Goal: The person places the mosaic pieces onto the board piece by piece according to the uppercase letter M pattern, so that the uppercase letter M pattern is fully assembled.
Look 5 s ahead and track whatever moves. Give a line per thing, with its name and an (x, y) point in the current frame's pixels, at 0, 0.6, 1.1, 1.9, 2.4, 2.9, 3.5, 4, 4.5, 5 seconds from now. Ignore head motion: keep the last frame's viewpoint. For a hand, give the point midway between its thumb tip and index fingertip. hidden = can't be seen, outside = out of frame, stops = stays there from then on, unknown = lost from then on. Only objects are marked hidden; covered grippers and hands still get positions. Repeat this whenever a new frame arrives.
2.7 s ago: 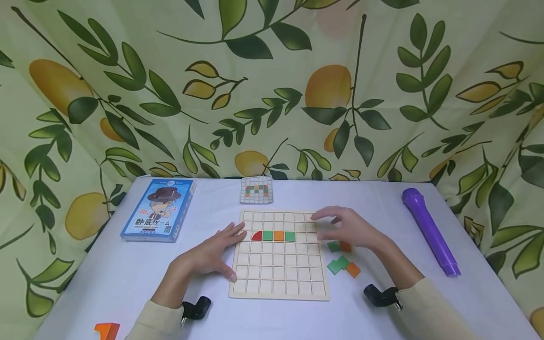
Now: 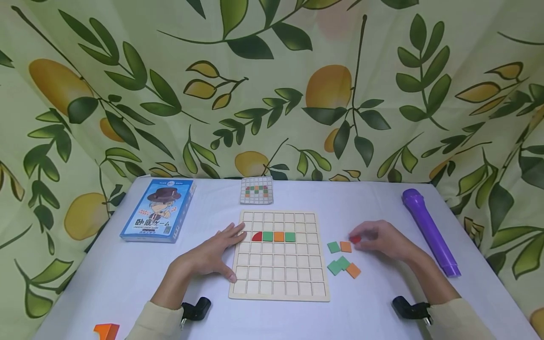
red quarter-circle mosaic tile: (355, 239) (351, 230) (338, 232) (311, 235) (302, 238) stops
right hand: (356, 244) (351, 236) (335, 239) (309, 241) (301, 242) (300, 243) (300, 244) (300, 244) (301, 242) (320, 234)

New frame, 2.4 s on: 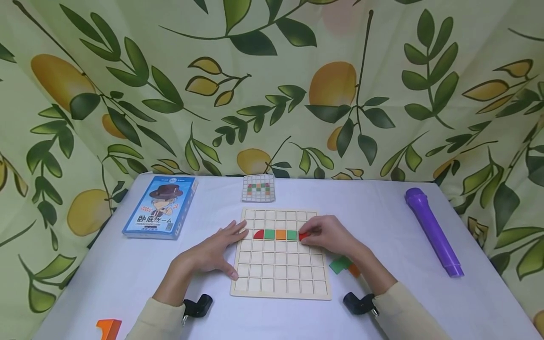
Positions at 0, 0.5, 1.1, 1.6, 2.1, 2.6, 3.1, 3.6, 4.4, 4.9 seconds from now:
right hand: (302, 241) (302, 241) (302, 242) (302, 242) (303, 240) (322, 233) (335, 240) (336, 247) (337, 251) (337, 241)

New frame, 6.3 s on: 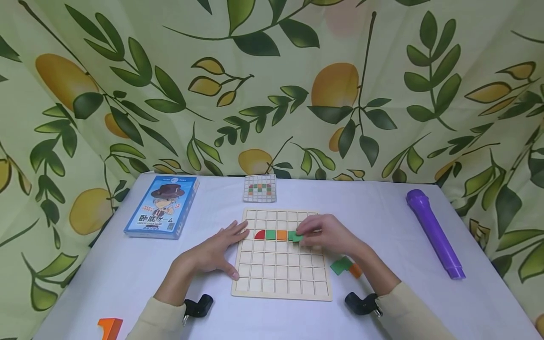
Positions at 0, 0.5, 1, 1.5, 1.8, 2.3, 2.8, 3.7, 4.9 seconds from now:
green square mosaic tile: (298, 237) (274, 238) (262, 242) (258, 245) stops
right hand: (299, 242) (277, 244) (262, 246) (259, 251) (259, 251) (260, 253) (267, 243) (336, 237) (347, 255)

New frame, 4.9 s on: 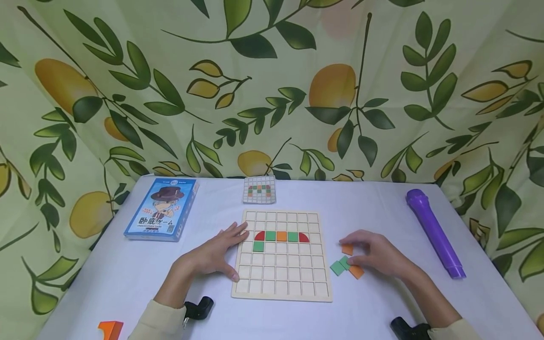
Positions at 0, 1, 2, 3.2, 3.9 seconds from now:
orange square mosaic tile: (348, 249) (348, 253) (326, 246) (258, 257) (256, 259)
right hand: (346, 255) (347, 258) (327, 250) (260, 264) (257, 265)

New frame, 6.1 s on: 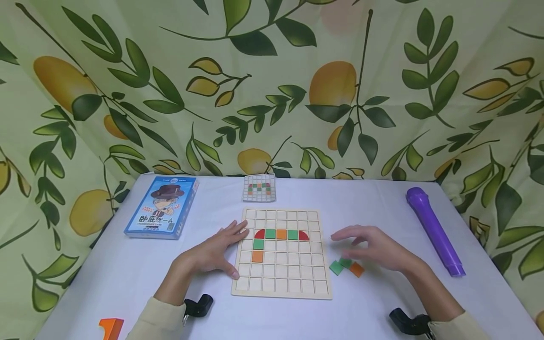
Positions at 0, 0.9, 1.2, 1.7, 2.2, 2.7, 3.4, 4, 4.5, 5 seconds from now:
green square mosaic tile: (345, 262) (344, 261) (345, 256) (345, 254) (341, 247) (322, 244) (289, 242) (281, 245) stops
right hand: (340, 250) (347, 264) (346, 261) (346, 259) (343, 251) (323, 248) (290, 247) (282, 252) stops

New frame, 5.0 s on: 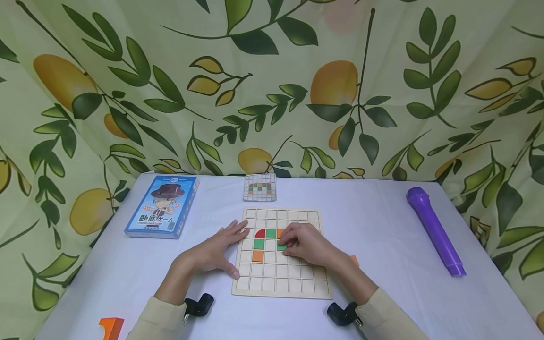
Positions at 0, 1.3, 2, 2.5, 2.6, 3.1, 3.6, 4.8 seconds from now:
green square mosaic tile: (337, 268) (337, 268) (337, 268) (338, 270) (338, 269) (341, 262) (340, 255) (308, 247)
right hand: (283, 253) (338, 258) (341, 275) (341, 275) (341, 274) (345, 267) (343, 258) (310, 254)

